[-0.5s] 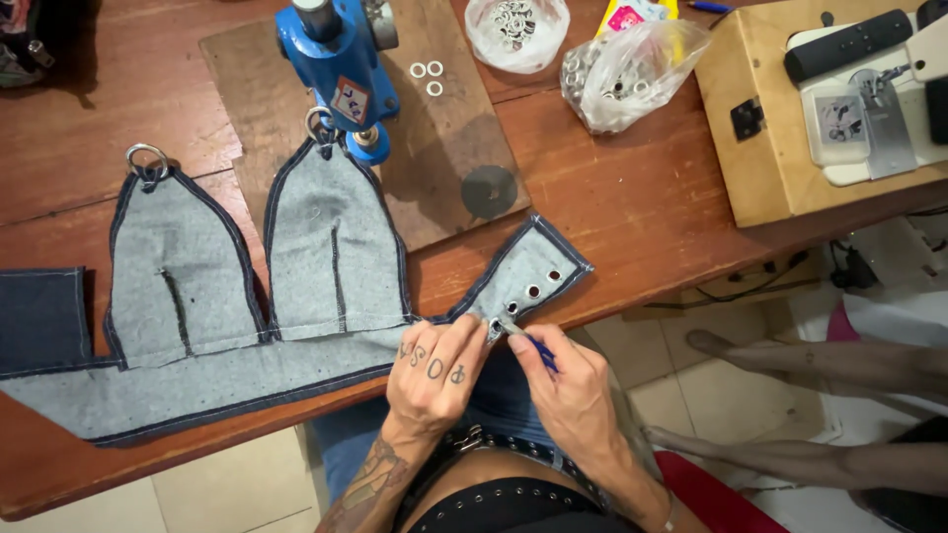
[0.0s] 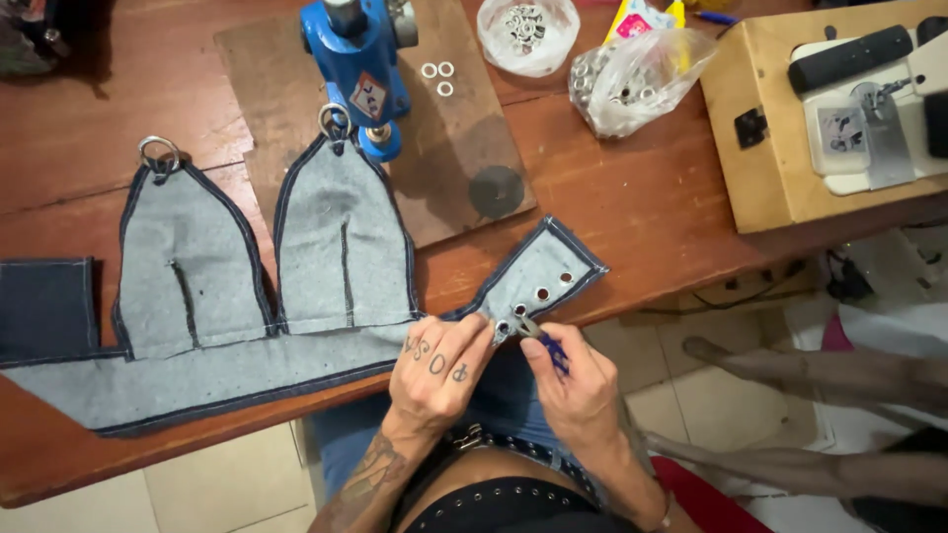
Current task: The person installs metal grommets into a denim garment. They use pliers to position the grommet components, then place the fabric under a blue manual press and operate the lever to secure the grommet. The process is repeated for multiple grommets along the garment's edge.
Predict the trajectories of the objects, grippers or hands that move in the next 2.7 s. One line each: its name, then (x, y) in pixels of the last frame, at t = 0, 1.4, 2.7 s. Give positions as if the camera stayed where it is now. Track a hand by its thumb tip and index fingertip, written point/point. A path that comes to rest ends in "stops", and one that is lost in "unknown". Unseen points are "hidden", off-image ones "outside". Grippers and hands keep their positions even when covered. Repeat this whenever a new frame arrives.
denim halter top with metal rings: (313, 338) (331, 325) (330, 352)
small blue-handled pliers: (545, 343) (515, 369) (593, 359)
left hand: (495, 338)/(491, 329) (469, 435)/(473, 425) (503, 361)/(507, 357)
right hand: (531, 349)/(539, 337) (497, 363)/(493, 321) (582, 382)/(579, 342)

